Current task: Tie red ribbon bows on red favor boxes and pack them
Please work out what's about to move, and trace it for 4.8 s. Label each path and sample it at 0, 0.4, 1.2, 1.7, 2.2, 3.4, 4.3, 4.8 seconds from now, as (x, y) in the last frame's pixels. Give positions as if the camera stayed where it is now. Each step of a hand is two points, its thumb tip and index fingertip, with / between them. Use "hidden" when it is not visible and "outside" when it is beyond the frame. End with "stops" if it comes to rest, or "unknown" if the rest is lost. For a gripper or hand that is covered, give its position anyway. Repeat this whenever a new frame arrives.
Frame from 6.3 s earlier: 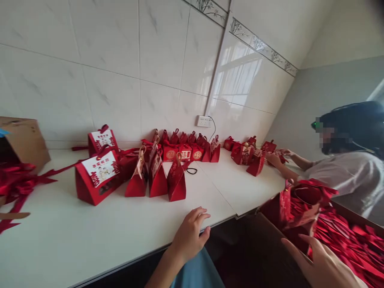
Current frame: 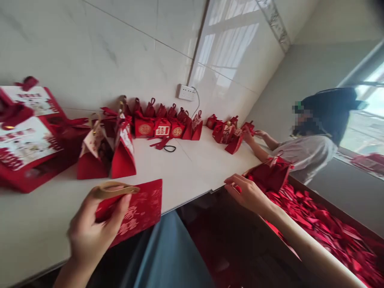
red gold-lettered box with gold handle: (133, 210) (130, 218) (128, 222) (127, 222) (127, 221) (145, 200) (158, 217) (180, 214)
left hand: (127, 198)/(120, 191) (119, 192)/(124, 190) (122, 193)/(136, 172) (126, 195)/(136, 171) (126, 195)/(139, 172) (127, 234)/(97, 199) (123, 211)/(145, 211) (132, 228)/(156, 222)
right hand: (226, 185)/(224, 185) (142, 194)/(131, 185) (143, 194)/(133, 191) (141, 191)/(137, 198) (140, 191)/(135, 197) (165, 195)/(159, 188) (176, 176)/(182, 212) unknown

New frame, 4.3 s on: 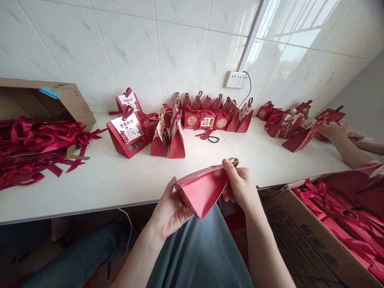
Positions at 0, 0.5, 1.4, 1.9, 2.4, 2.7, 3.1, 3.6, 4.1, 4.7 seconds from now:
red gold-lettered box with gold handle: (204, 189) (234, 193) (220, 193) (258, 185) outside outside outside outside outside outside
left hand: (179, 177)/(194, 182) (188, 187)/(203, 189) (183, 177)/(191, 174) (212, 177)/(211, 167) (215, 183)/(213, 173) (214, 183)/(212, 172) (214, 182)/(212, 172) (213, 182)/(212, 172) (215, 186)/(213, 174) (212, 182)/(211, 172)

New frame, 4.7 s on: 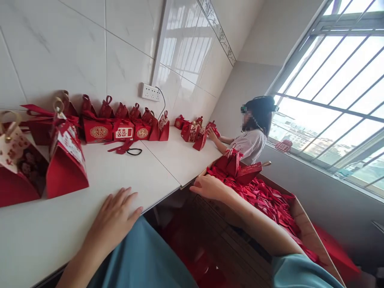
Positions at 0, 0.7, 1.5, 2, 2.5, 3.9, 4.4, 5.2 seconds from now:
red box with white card and gold loop: (67, 162) (67, 162) (69, 171) (73, 161) (183, 140) (189, 141) stops
square red box with ribbon and cord handles: outside outside outside outside outside outside outside (53, 197)
left hand: (138, 207)/(136, 195) (124, 213)/(126, 200) unknown
right hand: (190, 188)/(195, 190) (185, 166)/(187, 166) (89, 180)/(82, 179) (78, 180)/(92, 157) (182, 144)/(186, 143) (45, 208)/(20, 212) (68, 187)/(58, 189) (66, 165)/(87, 175)

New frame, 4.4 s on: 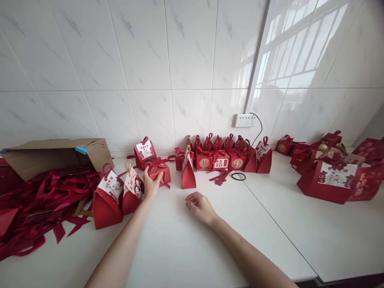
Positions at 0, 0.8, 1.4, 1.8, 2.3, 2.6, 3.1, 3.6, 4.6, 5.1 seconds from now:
square red box with ribbon and cord handles: (160, 174) (187, 215) (188, 222) (187, 226) (187, 224) (186, 226) (187, 221) (185, 225) (190, 229) (188, 220)
left hand: (161, 172)/(148, 166) (177, 195)/(177, 192) (182, 209)/(172, 211) (165, 202)/(157, 208) (129, 192)/(125, 198) (150, 189)/(150, 203) (170, 216)/(163, 219) (163, 188)/(170, 196) (177, 230)/(184, 202) (177, 212)/(180, 198)
right hand: (190, 203)/(186, 203) (193, 192)/(202, 201) (198, 189)/(207, 199) (213, 178)/(223, 191) (243, 173)/(246, 182) (226, 178)/(226, 201) (200, 202)/(201, 196) (201, 193)/(203, 188) (196, 213)/(192, 193) (193, 211)/(207, 212)

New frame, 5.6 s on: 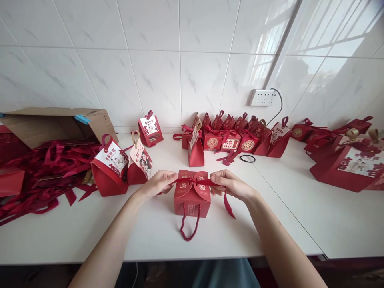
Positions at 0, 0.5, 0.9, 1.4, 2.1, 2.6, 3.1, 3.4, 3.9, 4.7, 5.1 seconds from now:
square red box with ribbon and cord handles: (193, 194) (195, 199) (197, 216) (204, 240) (208, 248) (207, 243) (224, 260) (230, 287) outside (225, 249) (206, 249)
left hand: (180, 176)/(169, 186) (177, 188)/(163, 194) (199, 215)/(180, 224) (175, 222)/(165, 243) (176, 234)/(162, 245) (171, 237)/(153, 245) (158, 203)/(144, 227) (196, 170)/(217, 171) (209, 167)/(228, 161) (209, 238)/(198, 234) (191, 221)/(194, 221)
right hand: (210, 178)/(222, 189) (213, 176)/(227, 183) (221, 189)/(228, 204) (231, 208)/(246, 228) (244, 221)/(262, 248) (240, 222)/(258, 241) (279, 209)/(278, 225) (283, 183)/(245, 183) (293, 176)/(245, 169) (238, 211)/(232, 214) (219, 223)/(210, 224)

